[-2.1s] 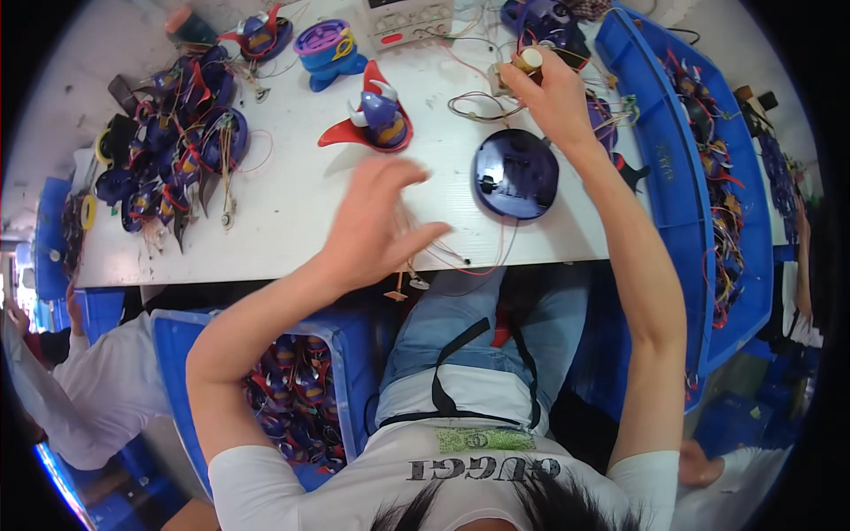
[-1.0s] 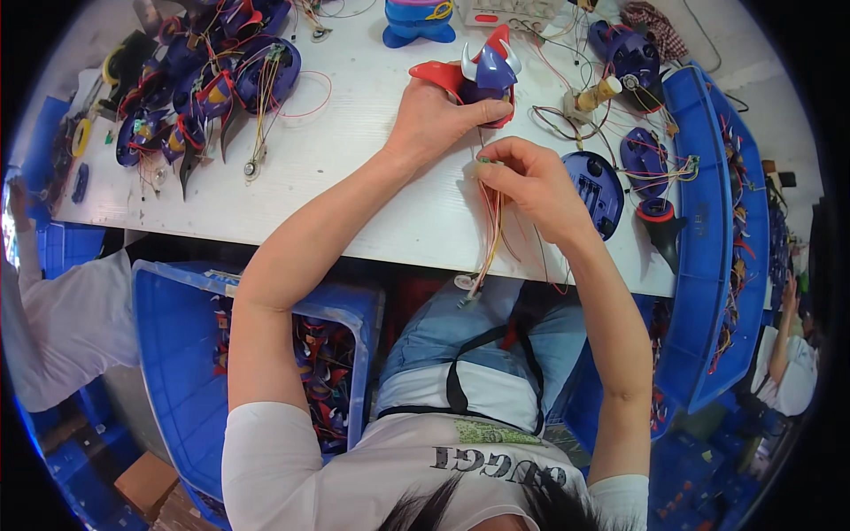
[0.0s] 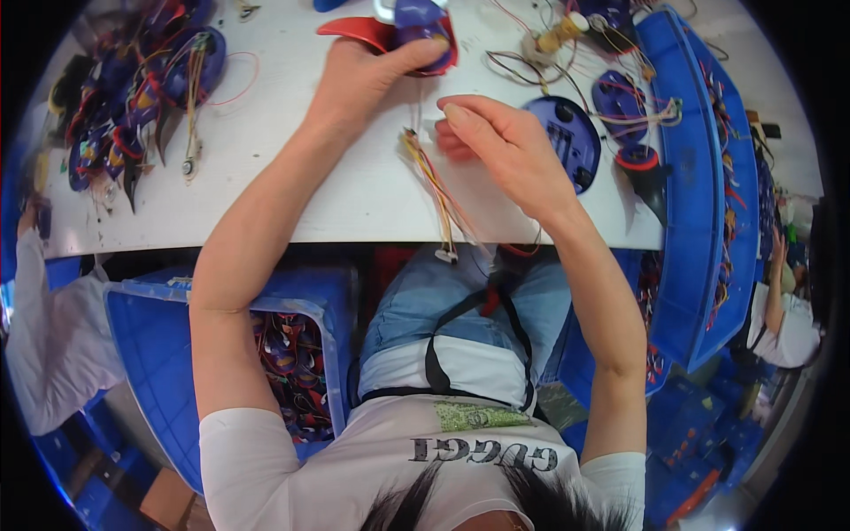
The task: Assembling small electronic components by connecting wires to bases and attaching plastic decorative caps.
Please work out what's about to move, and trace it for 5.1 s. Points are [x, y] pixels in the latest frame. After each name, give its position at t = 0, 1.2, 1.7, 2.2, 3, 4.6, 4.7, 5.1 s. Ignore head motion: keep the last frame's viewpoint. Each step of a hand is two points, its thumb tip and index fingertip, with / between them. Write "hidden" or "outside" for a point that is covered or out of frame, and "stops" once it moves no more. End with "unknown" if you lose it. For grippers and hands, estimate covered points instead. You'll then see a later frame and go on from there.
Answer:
purple toy figure with red wings: [417, 29] [397, 53] [397, 53] [397, 53] [546, 114] hidden hidden hidden
wire harness with small circuit boards: [433, 186] [426, 220] [436, 216] [429, 197] [543, 213] hidden hidden hidden
purple toy figure with red wings: [644, 175] [644, 175] [644, 175] [644, 175] [644, 175] [641, 171] [635, 167] [622, 183]
left hand: [439, 43]/[431, 43] [418, 275]/[414, 273] [440, 277]/[437, 279] [395, 129]/[347, 92] [553, 149]/[543, 125] [125, 57]/[116, 45] [185, 25]/outside [612, 210]/[674, 183]
right hand: [468, 121]/[452, 113] [440, 289]/[425, 278] [452, 291]/[457, 284] [476, 199]/[484, 176] [579, 133]/[588, 114] [651, 192]/[669, 178] [643, 182]/[664, 168] [615, 192]/[638, 171]

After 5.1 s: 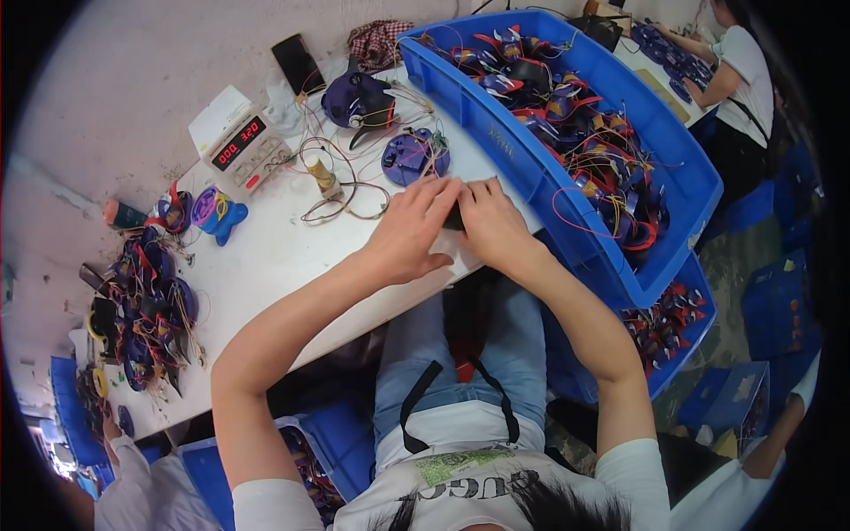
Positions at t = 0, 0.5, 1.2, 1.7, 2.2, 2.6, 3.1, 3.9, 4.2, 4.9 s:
yellowish wired test probe: [324, 179] [324, 179] [324, 179] [324, 179] [324, 179] [324, 179] [327, 167] [383, 243] stops
purple toy figure with red wings: [454, 215] [452, 253] [321, 226] [160, 281] [221, 287] [245, 271] [237, 289] stops
round purple toy base: [416, 158] [416, 158] [424, 202] [470, 238] [425, 252] [399, 261] [403, 252] [392, 253] [390, 250] [385, 258]
wire harness with small circuit boards: [428, 154] [428, 154] [387, 198] [255, 311] [272, 297] [260, 279] stops
left hand: [447, 246]/[461, 183] [448, 272]/[453, 217] [345, 246]/[326, 206] [176, 299]/[153, 255] [242, 300]/[233, 280] [251, 281]/[244, 270] [221, 314]/[211, 305] [361, 237]/[357, 235] [360, 237]/[357, 238] [302, 278]/[302, 263]
right hand: [461, 224]/[463, 193] [507, 218]/[505, 201] [440, 216]/[464, 188] [474, 209]/[469, 185] [365, 261]/[374, 239] [365, 243]/[374, 222] [316, 178]/[319, 156] [385, 251]/[380, 234] [388, 263]/[382, 251] [384, 256]/[383, 244]

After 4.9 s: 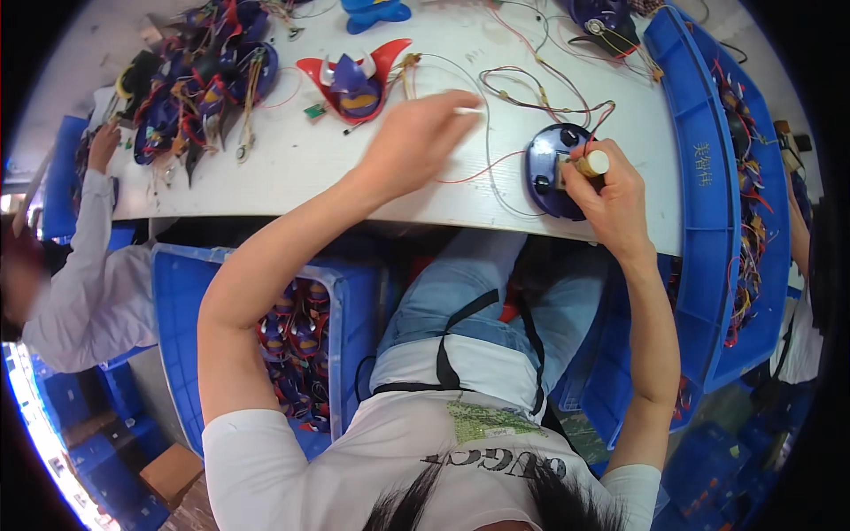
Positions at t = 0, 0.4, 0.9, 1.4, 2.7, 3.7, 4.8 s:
purple toy figure with red wings: [353, 88] [353, 88] [355, 75] [363, 74] [374, 92] stops
wire harness with small circuit boards: [409, 74] [409, 74] [419, 105] [416, 151] [413, 146] [395, 139] [406, 147]
left hand: [466, 123]/[471, 107] [334, 134]/[319, 115] [381, 98]/[342, 86] [373, 96]/[370, 70] [387, 201]/[396, 176] [359, 179]/[368, 152] [366, 195]/[365, 176]
right hand: [570, 169]/[578, 158] [456, 232]/[454, 208] [438, 74]/[424, 51] [470, 145]/[458, 134] [413, 211]/[409, 196] [400, 212]/[401, 193] [454, 112]/[458, 100]

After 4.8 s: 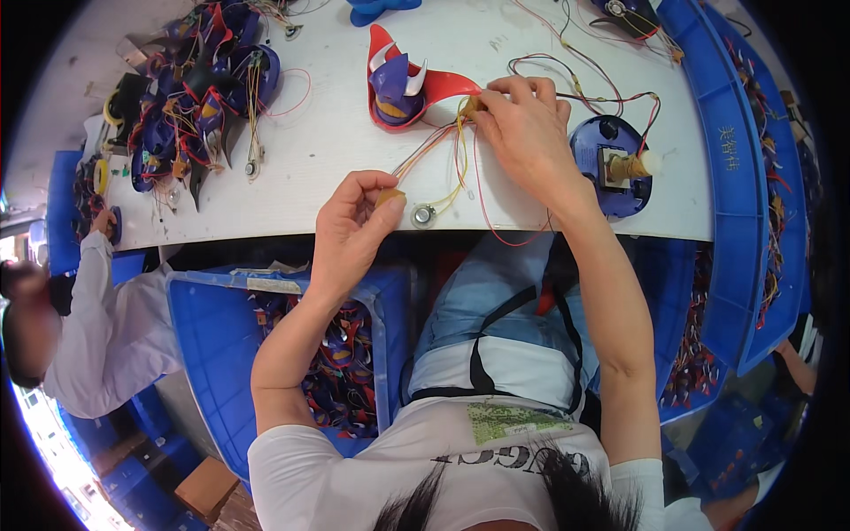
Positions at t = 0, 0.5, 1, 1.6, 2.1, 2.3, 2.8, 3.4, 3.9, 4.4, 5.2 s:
yellowish wired test probe: [628, 166] [628, 166] [628, 166] [628, 166] [628, 166] [628, 166] [628, 166] [647, 165] [655, 157] [647, 159] [647, 159]
round purple toy base: [612, 166] [612, 166] [612, 166] [612, 166] [612, 166] [612, 166] [612, 166] [622, 170] [634, 162] stops
wire harness with small circuit boards: [441, 149] [437, 149] [441, 148] [442, 146] [440, 148] [440, 146] [442, 143] [448, 145] [452, 163] [449, 158] [450, 143]
left hand: [401, 205]/[397, 184] [407, 205]/[402, 184] [411, 201]/[404, 182] [410, 197]/[405, 179] [412, 199]/[409, 181] [415, 202]/[412, 181] [406, 204]/[404, 181] [419, 206]/[418, 187] [426, 224]/[429, 209] [416, 215]/[422, 201] [369, 199]/[372, 180]
right hand: [485, 106]/[487, 92] [479, 116]/[491, 118] [486, 120]/[498, 122] [488, 125]/[493, 116] [451, 245]/[448, 214] [469, 236]/[477, 200] [477, 227]/[482, 199] [644, 149]/[643, 149] [646, 142]/[649, 136] [467, 258]/[460, 226] [532, 258]/[534, 232]

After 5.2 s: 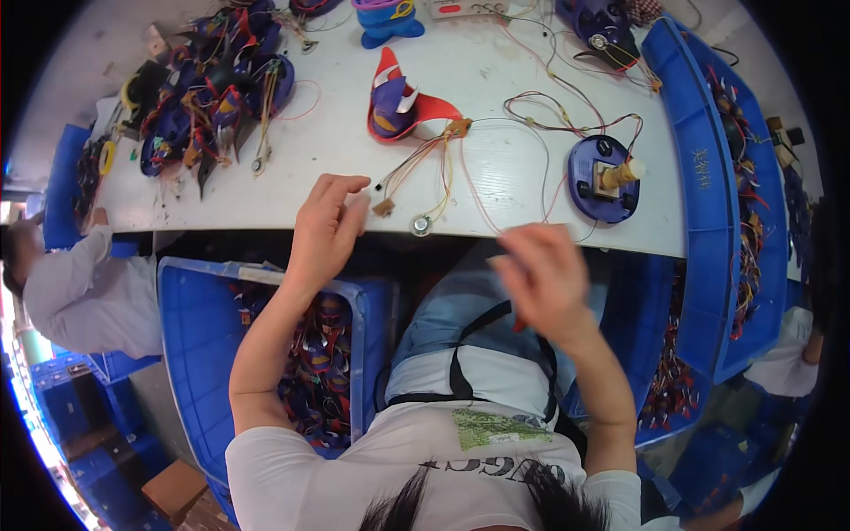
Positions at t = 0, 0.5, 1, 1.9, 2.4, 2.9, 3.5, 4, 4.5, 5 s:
yellowish wired test probe: [616, 175] [616, 175] [617, 158] [665, 150] [659, 153] [653, 158] stops
left hand: [361, 201]/[365, 185] [380, 156]/[386, 136] [609, 216]/[590, 128] [520, 163]/[472, 69] [407, 124]/[362, 78] [415, 123]/[391, 86] [385, 188]/[365, 165] [410, 211]/[404, 225] [414, 217]/[409, 228] [417, 134]/[383, 81]
right hand: [504, 261]/[504, 235] [624, 178]/[645, 149] [604, 166]/[609, 156] [659, 139]/[663, 146] [635, 133]/[648, 111] [473, 132]/[467, 118] [432, 217]/[425, 205] [427, 226]/[424, 215] [433, 231]/[430, 221] [450, 134]/[455, 125]

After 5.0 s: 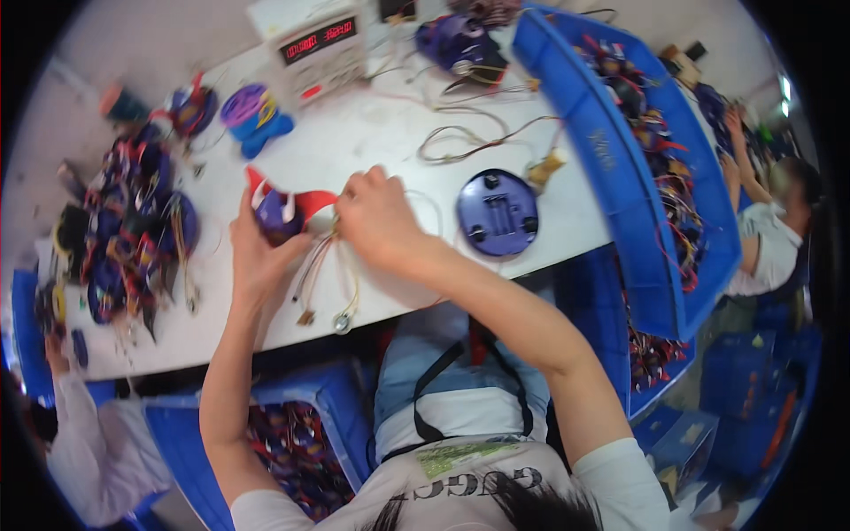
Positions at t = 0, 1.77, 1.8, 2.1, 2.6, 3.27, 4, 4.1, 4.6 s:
purple and black wired toy assembly: [463, 52] [463, 52] [463, 52] [463, 52] [463, 52] [467, 59] outside outside outside
left hand: [313, 238]/[270, 191] [137, 186]/[124, 174] [149, 180]/[137, 167] [142, 200]/[134, 191] [404, 78]/[398, 52] [441, 41]/[434, 34] [452, 54]/[445, 48] [455, 53]/[446, 50] [433, 29]/[434, 20]
right hand: [344, 222]/[347, 211] [394, 286]/[389, 267] [403, 290]/[400, 271] [542, 299]/[547, 273] [700, 264]/[702, 240] [483, 94]/[486, 45] outside outside unknown

